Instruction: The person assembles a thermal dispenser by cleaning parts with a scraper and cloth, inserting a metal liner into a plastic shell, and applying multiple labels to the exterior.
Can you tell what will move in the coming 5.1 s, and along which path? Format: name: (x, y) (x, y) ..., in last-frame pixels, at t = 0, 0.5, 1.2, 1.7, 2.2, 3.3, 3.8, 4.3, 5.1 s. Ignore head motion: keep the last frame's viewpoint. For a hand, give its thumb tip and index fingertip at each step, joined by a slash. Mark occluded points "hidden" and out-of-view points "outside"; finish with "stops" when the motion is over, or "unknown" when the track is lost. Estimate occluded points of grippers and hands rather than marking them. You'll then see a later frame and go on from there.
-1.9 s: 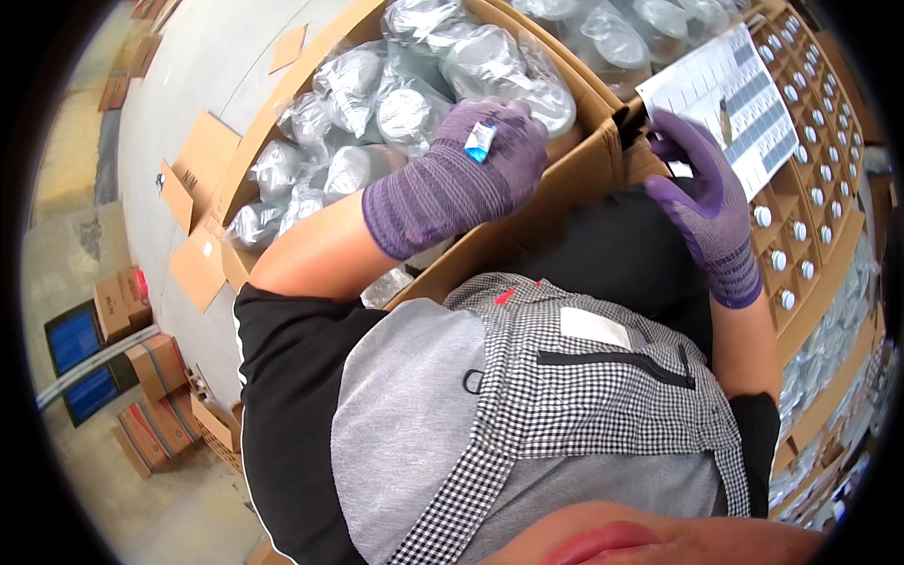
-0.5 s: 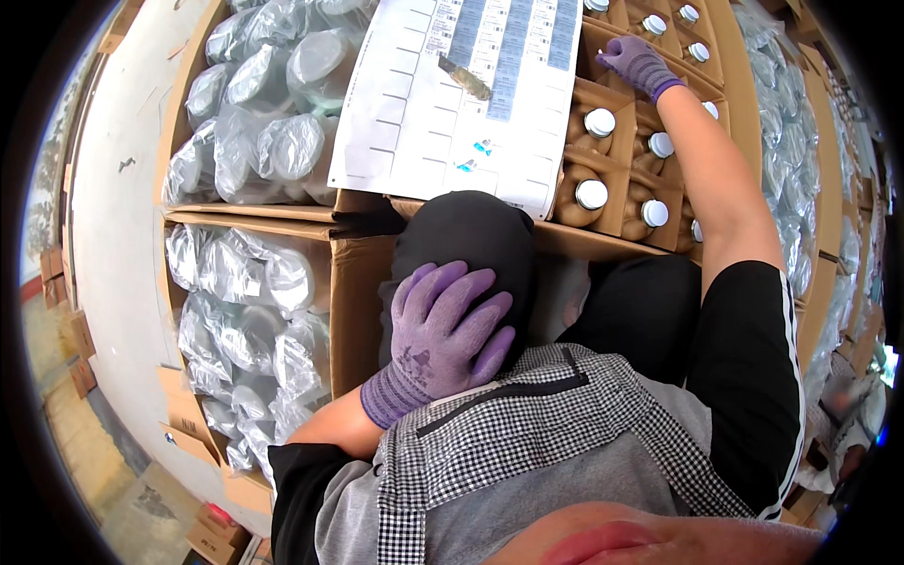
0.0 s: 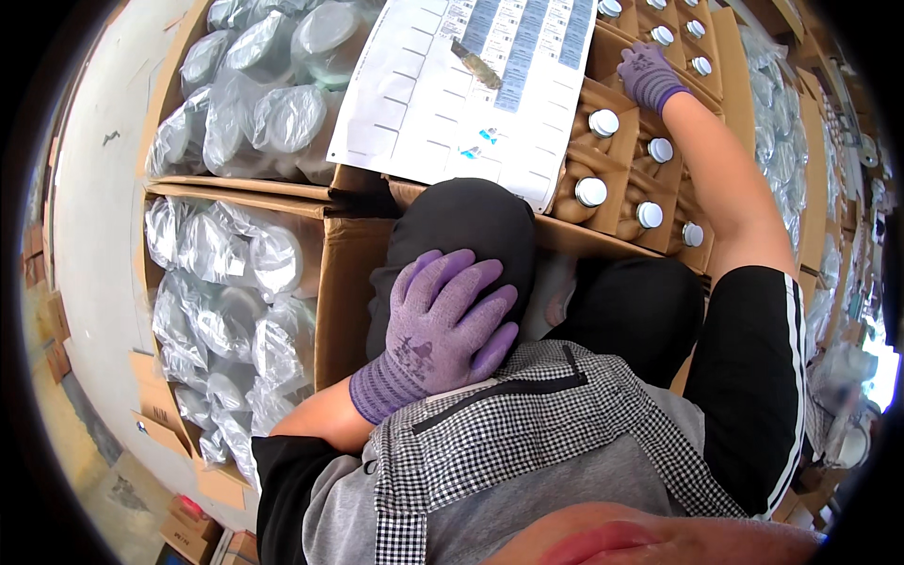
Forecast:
mint green plastic flask shell: hidden hidden (217, 262) (185, 262) (142, 262) (639, 359) (593, 302) (704, 399) (715, 374)
gray round screw-on base cap: hidden hidden hidden hidden (77, 302) (735, 259) (645, 195) (750, 292) (756, 267)
clear plastic bag: hidden hidden hidden hidden (152, 251) (598, 394) (562, 377) (699, 424) (684, 434)
black Quality sticker with round badge: hidden hidden hidden hidden hidden (654, 341) (592, 277) (699, 401) (697, 376)
crumpled blue and white sticker: (618, 61) (638, 76) stops
left hand: (503, 330)/(506, 294) (511, 327)/(512, 293) (194, 201)/(194, 194) (244, 201)/(244, 184) (120, 238)/(124, 213) (556, 321)/(572, 257) (609, 121)/(613, 165) (698, 446)/(759, 341) (778, 359)/(728, 181)
right hand: (632, 79)/(631, 69) (654, 64)/(650, 62) (616, 234)/(608, 215) (606, 239)/(602, 220) (609, 246)/(605, 224) (739, 348)/(726, 259) (661, 399)/(670, 334) (737, 236)/(756, 152) (824, 211)/(759, 198)

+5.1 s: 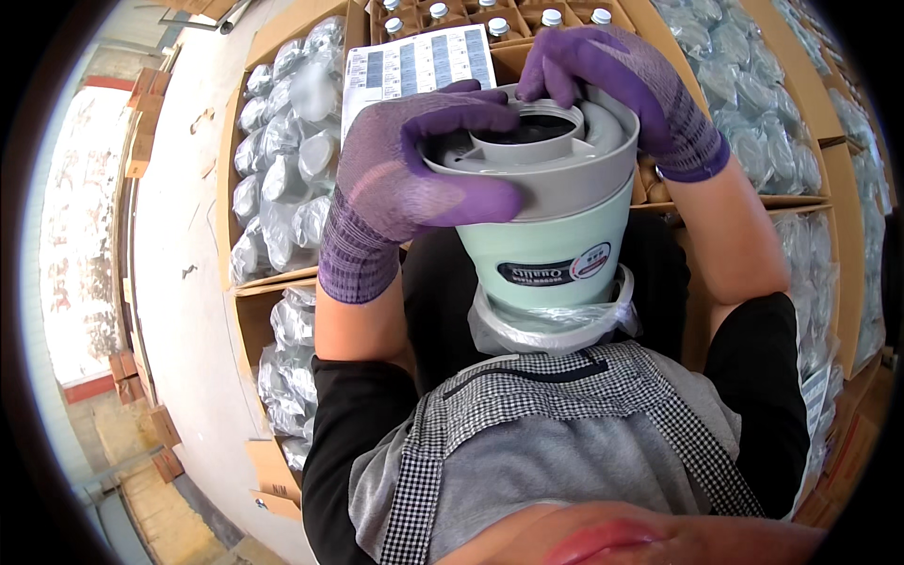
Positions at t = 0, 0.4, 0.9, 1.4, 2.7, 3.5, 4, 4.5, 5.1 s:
mint green plastic flask shell: (548, 254) (549, 231) (549, 231) (549, 231) (549, 231) (526, 307) (512, 267) (512, 267) (520, 276)
gray round screw-on base cap: (534, 148) (519, 82) (506, 29) (489, 35) (409, 163) (420, 145) (422, 142) (363, 110) (484, 175)
shiny silver vacuum liner: hidden hidden hidden hidden (542, 97) (511, 249) (474, 218) (474, 218) hidden
clear plastic bag: (551, 325) (555, 361) (555, 361) (555, 361) (555, 361) (535, 365) (515, 353) (515, 353) (528, 328)
black Quality sticker with round badge: (554, 268) (551, 275) (551, 275) (551, 275) (551, 275) hidden hidden hidden (508, 286)
left hand: (517, 197)/(501, 111) (488, 116)/(495, 58) (513, 72)/(486, 45) (473, 66)/(463, 41) outside (419, 294)/(504, 176) (360, 167)/(371, 118) (313, 165)/(327, 91) (435, 273)/(447, 149)
right hand: (584, 43)/(562, 93) (556, 4)/(508, 26) (520, 31)/(515, 35) (548, 31)/(522, 70) (727, 139)/outside (579, 187)/(530, 126) (431, 153)/(410, 121) outside (547, 67)/(483, 86)

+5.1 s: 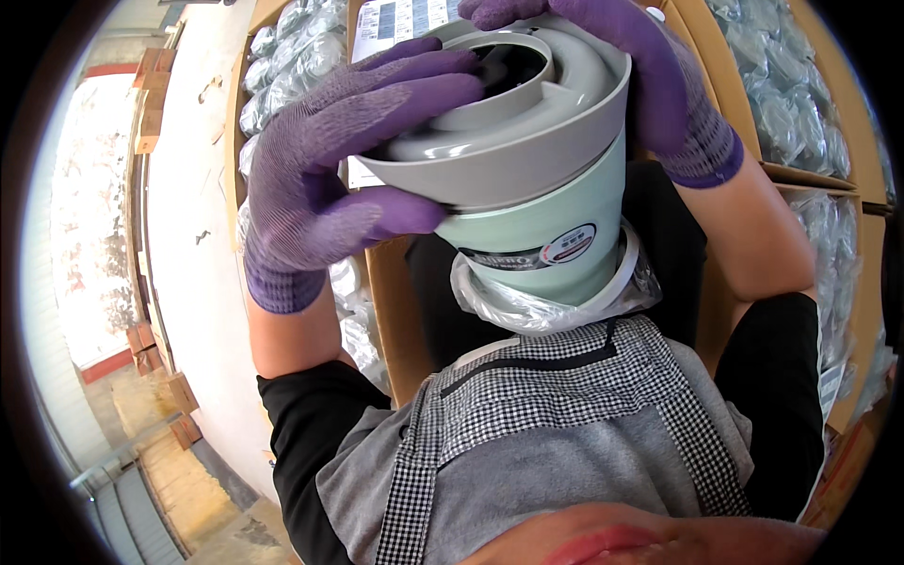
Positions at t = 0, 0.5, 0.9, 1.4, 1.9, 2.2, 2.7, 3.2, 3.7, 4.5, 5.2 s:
mint green plastic flask shell: (544, 240) (562, 229) (601, 235) (555, 225) (557, 215) (605, 213) (562, 215) (561, 228) (618, 228) (615, 243) (580, 223)
gray round screw-on base cap: (501, 113) (538, 97) (597, 81) (531, 106) (541, 107) (621, 98) (538, 107) (540, 108) (617, 95) (643, 131) (590, 133)
clear plastic bag: (551, 304) (562, 301) (597, 292) (568, 289) (567, 285) (603, 285) (571, 287) (571, 297) (598, 295) (599, 304) (583, 301)
black Quality sticker with round badge: (530, 254) (558, 244) (609, 221) (569, 232) (567, 226) (612, 218) (573, 233) (572, 242) (622, 227) (635, 227) (566, 249)
left hand: (435, 236)/(455, 82) (502, 192)/(482, 59) (587, 148)/(539, 66) (371, 148)/(424, 8) (415, 127)/(449, 51) (559, 119)/(516, 69) (412, 94)/(481, 87) (451, 180)/(465, 71) (610, 127)/(560, 78) (666, 174)/(607, 85) (485, 128)/(522, 32)
right hand: outside/(500, 9) outside/(479, 14) (568, 16)/(523, 24) outside/(520, 16) (611, 43)/(572, 32) (556, 10)/(493, 23) outside/(536, 2) outside/(511, 24) (564, 14)/(511, 45) (608, 28)/(534, 23) (631, 95)/(564, 48)

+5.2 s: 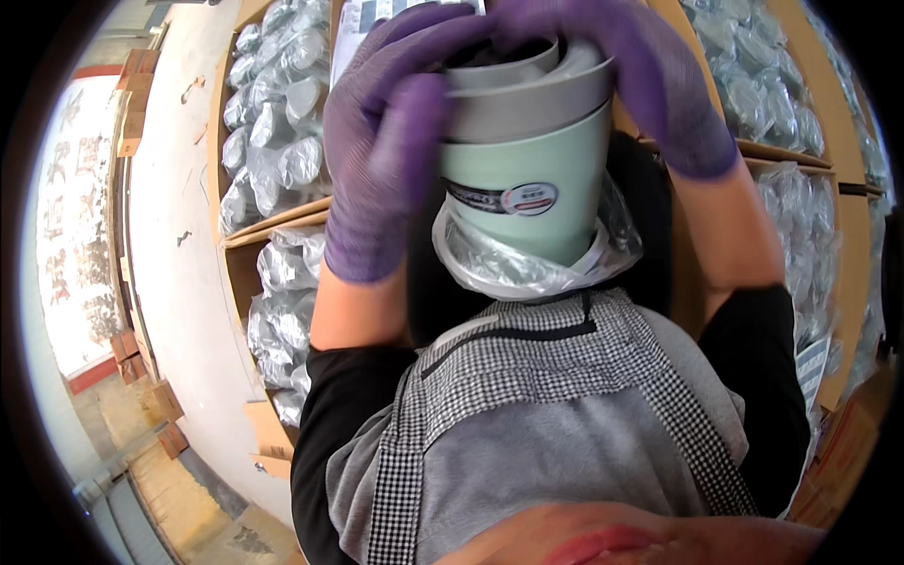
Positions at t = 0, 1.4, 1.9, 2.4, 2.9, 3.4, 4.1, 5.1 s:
mint green plastic flask shell: (525, 184) (530, 182) (531, 261) (539, 263) (524, 216) (371, 193) (487, 142) (465, 139)
gray round screw-on base cap: (520, 85) (546, 74) (628, 182) (652, 250) (598, 118) (377, 89) (473, 54) (434, 60)
scraper blade with taped handle: hidden hidden (389, 86) (389, 86) (389, 86) (447, 87) (580, 110) (581, 102)
clear plastic bag: (534, 263) (530, 273) (512, 337) (482, 283) (501, 282) (362, 250) (503, 227) (476, 222)
black Quality sticker with round badge: (501, 198) (496, 180) (546, 299) (546, 320) (556, 263) (386, 214) (472, 137) (478, 133)
left hand: (414, 88)/(462, 10) (439, 46)/(475, 20) (538, 90)/(590, 77) (591, 122)/(615, 105) (541, 121)/(554, 99) (297, 156)/(328, 75) (391, 26)/(430, 32) (466, 90)/(429, 32)
right hand: (565, 51)/(499, 17) (594, 1)/(537, 21) (694, 217)/(627, 195) (647, 290)/(583, 254) (461, 43)/(490, 48) (400, 76)/(404, 61) (571, 127)/(572, 107) (547, 119)/(554, 109)

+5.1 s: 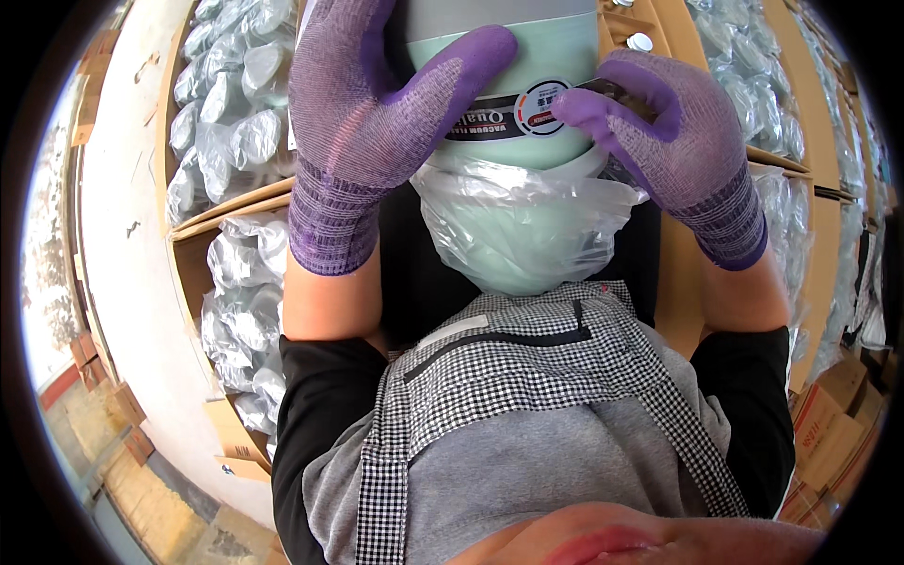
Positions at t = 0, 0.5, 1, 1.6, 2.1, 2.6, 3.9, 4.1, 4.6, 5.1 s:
mint green plastic flask shell: (516, 120) (510, 141) (497, 133) (643, 240) (527, 180) (517, 169) (527, 159) (531, 162) (529, 133) (537, 156)
gray round screw-on base cap: (494, 14) (481, 11) (443, 1) (719, 92) (536, 46) (557, 48) (569, 36) (568, 28) (481, 33) (492, 16)
scraper blade with taped handle: (614, 93) (737, 140) hidden hidden hidden (658, 137) (506, 140) (510, 143) (547, 178) (415, 85)
clear plastic bag: (523, 226) (534, 239) (533, 237) (600, 326) (541, 257) (524, 241) (531, 245) (533, 249) (572, 237) (526, 221)
black Quality sticker with round badge: (511, 113) (604, 140) (628, 149) hidden hidden hidden hidden hidden hidden hidden
blue and white barcode sticker: hidden hidden hidden hidden (451, 137) (541, 119) (567, 105) (565, 104) hidden hidden
left hand: (524, 59)/outside (394, 29)/outside (315, 37)/outside (734, 87)/(650, 48) (495, 30)/(511, 3) (536, 44)/(503, 15) (464, 185)/(453, 167) (466, 188)/(455, 172) (498, 215)/(482, 193) (392, 156)/(401, 125)
right hand: (582, 107)/(585, 97) (758, 155)/(733, 172) (640, 158)/(640, 174) (818, 79)/(764, 34) outside (679, 158)/(643, 129) (566, 159)/(578, 112) (557, 144)/(571, 96) (608, 120)/(545, 99) (643, 115)/(577, 99)

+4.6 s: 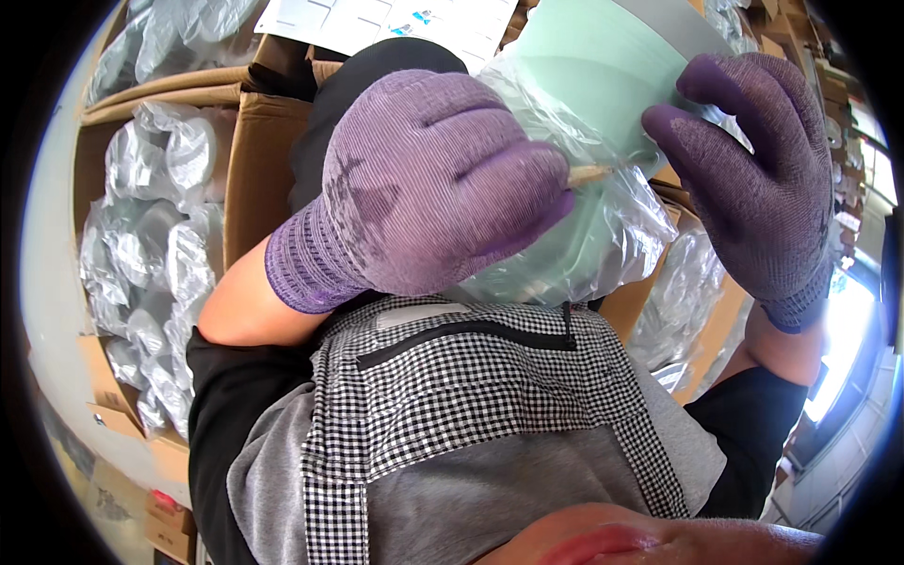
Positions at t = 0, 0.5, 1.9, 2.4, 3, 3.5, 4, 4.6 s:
mint green plastic flask shell: (586, 120) (572, 144) (599, 159) (552, 209) (550, 208) (554, 137) (581, 170) (563, 179)
gray round screw-on base cap: (678, 25) (678, 17) (723, 73) (706, 128) (709, 135) (692, 48) (729, 81) (720, 75)
scraper blade with taped handle: (593, 174) (551, 10) outside (770, 26) (775, 61) outside outside outside
clear plastic bag: (586, 240) (532, 205) (539, 213) (551, 228) (546, 230) (539, 227) (559, 255) (545, 260)
blue and white barcode sticker: hidden hidden hidden hidden (817, 78) (637, 41) (606, 111) (602, 119)
left hand: (531, 191)/(545, 161) (484, 65)/(492, 37) (749, 14)/outside (744, 39)/(718, 13) (752, 64)/(706, 28) outside outside outside
right hand: (689, 156)/(663, 110) (708, 165)/(682, 125) (719, 198)/(715, 194) unknown

